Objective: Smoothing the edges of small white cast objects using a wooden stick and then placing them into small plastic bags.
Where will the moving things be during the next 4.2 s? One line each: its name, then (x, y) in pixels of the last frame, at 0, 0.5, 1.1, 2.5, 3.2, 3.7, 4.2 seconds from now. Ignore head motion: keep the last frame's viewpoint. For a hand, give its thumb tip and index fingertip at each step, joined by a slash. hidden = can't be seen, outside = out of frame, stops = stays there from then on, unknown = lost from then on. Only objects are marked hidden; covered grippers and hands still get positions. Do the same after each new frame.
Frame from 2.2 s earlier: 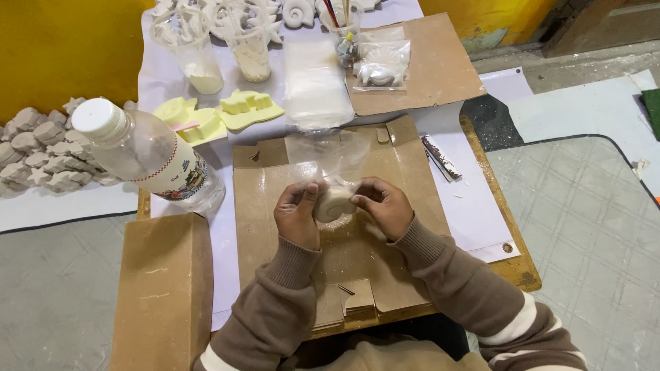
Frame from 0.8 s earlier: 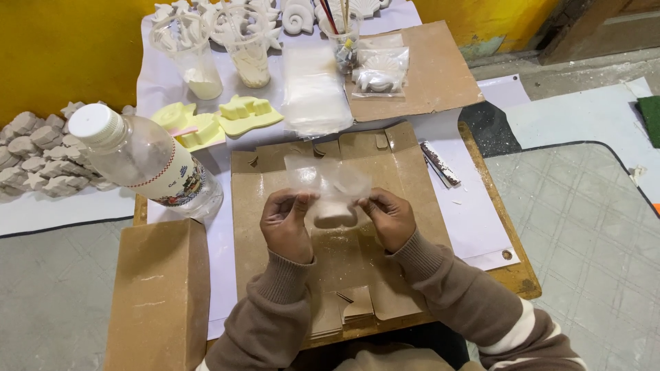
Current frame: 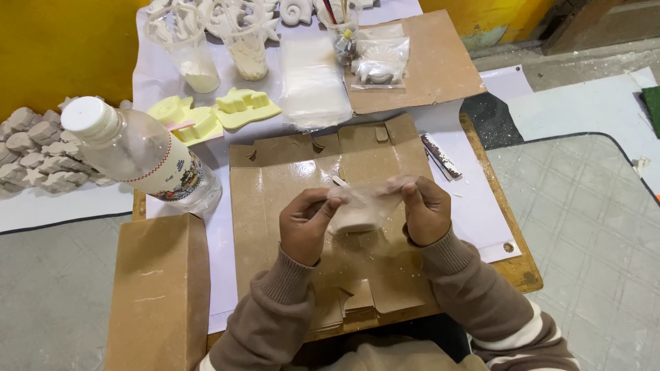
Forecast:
clear plastic bag with white spiral shell cast: (359, 209) (362, 196) (353, 181) (353, 194) (352, 194) (349, 191) (343, 193)
left hand: (340, 200)/(337, 195) (349, 199)/(348, 198) (333, 189)/(328, 182) (335, 194)/(337, 194) (334, 189)/(332, 186) (326, 183)/(322, 176) (323, 183)/(313, 168)
right hand: (409, 182)/(394, 186) (382, 190)/(388, 149) (382, 178)/(389, 164) (373, 191)/(379, 161) (372, 186)/(368, 184) (371, 186)/(376, 165) (363, 199)/(359, 181)

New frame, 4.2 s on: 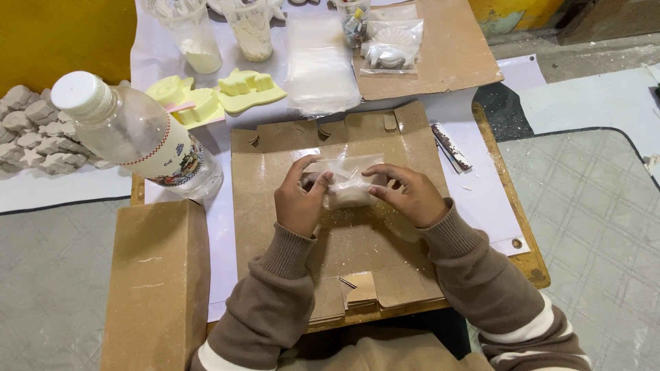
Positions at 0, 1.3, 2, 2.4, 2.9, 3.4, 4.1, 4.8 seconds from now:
clear plastic bag with white spiral shell cast: (349, 183) (353, 188) (359, 191) (357, 196) (356, 180) (349, 179) (356, 173) (354, 171)
left hand: (328, 172)/(318, 156) (349, 206)/(351, 172) (345, 185)/(343, 184) (338, 180)/(335, 183) (347, 183)/(331, 163) (341, 175)/(329, 161) (326, 173)/(329, 161) (359, 185)/(334, 163)
right hand: (368, 190)/(365, 172) (374, 194)/(372, 177) (363, 209)/(361, 178) (357, 209)/(359, 167) (361, 180)/(373, 166) (356, 178)/(358, 165) (370, 175)/(383, 154) (370, 175)/(378, 154)

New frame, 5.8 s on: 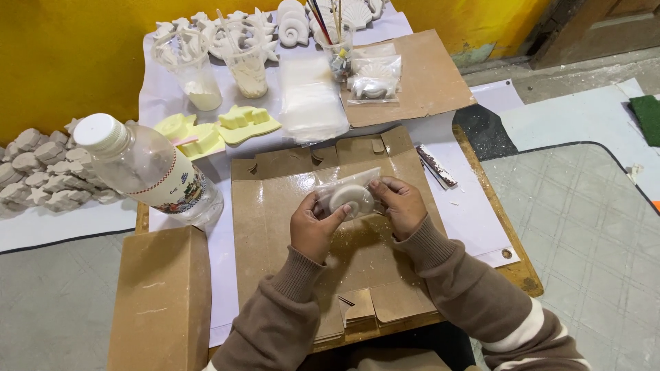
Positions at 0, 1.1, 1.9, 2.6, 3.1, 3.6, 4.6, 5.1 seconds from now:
clear plastic bag with white spiral shell cast: (350, 197) (357, 183) (413, 47) (413, 53) stops
white star-shaped cast: (269, 52) (269, 52) (269, 52) (269, 52) (275, 60) (281, 68) (340, 203) (300, 185)
left hand: (353, 208)/(335, 189) (339, 201)/(319, 181) (305, 203)/(302, 190) (307, 211)/(304, 196) (298, 207)/(302, 196) (298, 204)/(299, 190) (327, 199)/(341, 199) (305, 186)/(295, 180)
right hand: (369, 178)/(367, 178) (369, 186)/(373, 180) (421, 40)/(434, 48) (287, 58)/(283, 58) (250, 39)/(265, 45) (298, 69)/(290, 70) (347, 211)/(339, 186) (361, 205)/(361, 198)

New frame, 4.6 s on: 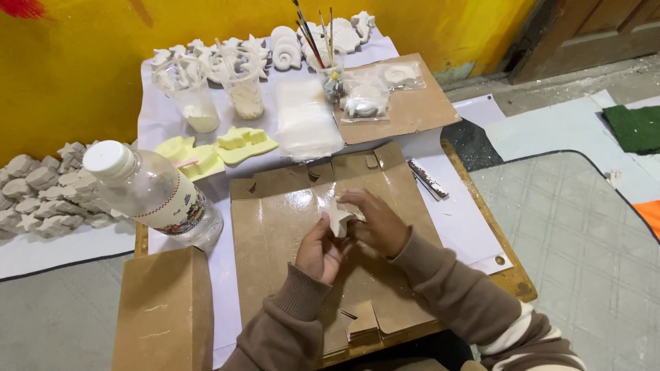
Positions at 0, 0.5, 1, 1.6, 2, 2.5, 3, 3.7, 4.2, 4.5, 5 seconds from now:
white star-shaped cast: (338, 217) (298, 200) (301, 204) (316, 205) (329, 211) (330, 213) (332, 212) (325, 209) (316, 207) (325, 214) (329, 214)
flat wooden stick: (351, 214) (348, 212) (382, 177) (377, 175) (350, 197) (343, 200) (343, 207) (344, 211) (344, 210) (335, 211) (341, 203)
left hand: (325, 213)/(339, 213) (303, 202)/(293, 195) (307, 204)/(290, 189) (314, 212)/(300, 195) (327, 214)/(319, 198) (326, 214)/(317, 194) (322, 213)/(318, 195) (314, 210)/(312, 195) (308, 209)/(297, 190) (315, 211)/(311, 203) (321, 209)/(312, 214)
right hand: (345, 224)/(337, 200) (358, 218)/(357, 211) (384, 182)/(383, 181) (378, 191)/(381, 184) (362, 201)/(356, 196) (359, 206)/(354, 202) (357, 207)/(354, 206) (357, 211)/(352, 209) (359, 213)/(353, 209) (351, 221)/(346, 214) (357, 212)/(353, 207)

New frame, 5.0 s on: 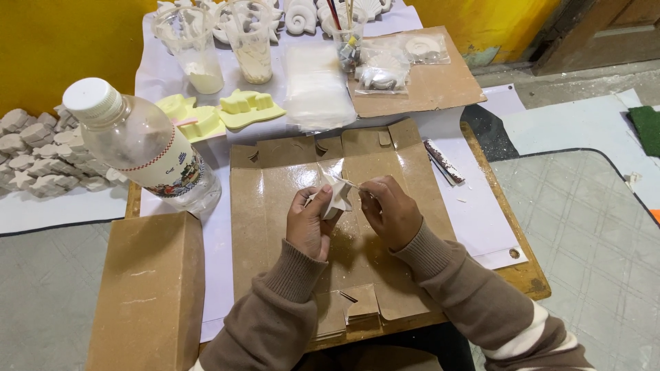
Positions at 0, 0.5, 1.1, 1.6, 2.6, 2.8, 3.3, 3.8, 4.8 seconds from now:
flat wooden stick: (349, 182) (341, 191) (338, 196) (337, 205) (343, 186) (334, 192) (334, 196) (335, 200) (337, 206)
right hand: (365, 193)/(362, 188) (358, 198)/(351, 194) (357, 200)/(350, 198) (356, 207)/(346, 204) (359, 194)/(352, 188) (351, 200)/(345, 195) (354, 203)/(347, 200) (354, 204)/(345, 200) (348, 210)/(345, 201)

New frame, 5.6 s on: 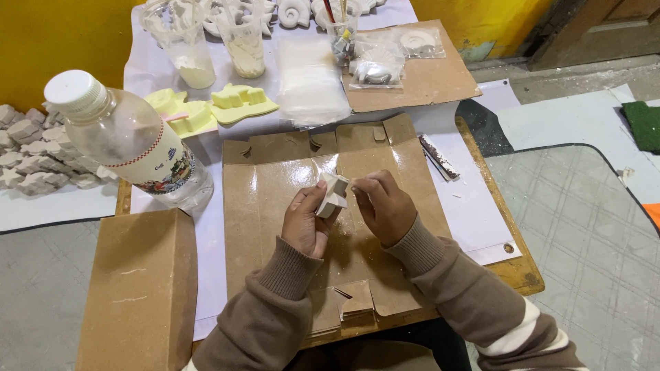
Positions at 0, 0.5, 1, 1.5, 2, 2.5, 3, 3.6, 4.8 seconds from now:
white star-shaped cast: (331, 195) (330, 194) (330, 196) (326, 193) (319, 187) (326, 193) stops
flat wooden stick: (343, 182) (335, 190) (337, 193) (335, 196) (338, 187) (333, 179) (331, 182) (329, 186) (335, 184)
left hand: (321, 184)/(320, 194) (319, 181)/(316, 189) (320, 181)/(319, 191) (316, 179)/(316, 190) (308, 176)/(312, 177) (318, 182)/(310, 185) (315, 182)/(312, 184) (316, 182)/(314, 183) (322, 183)/(323, 179)
right hand: (358, 189)/(355, 184) (353, 197)/(350, 197) (354, 199)/(351, 198) (353, 200)/(350, 199) (356, 196)/(352, 192) (351, 191)/(347, 185) (349, 193)/(344, 188) (350, 196)/(344, 191) (354, 190)/(349, 187)

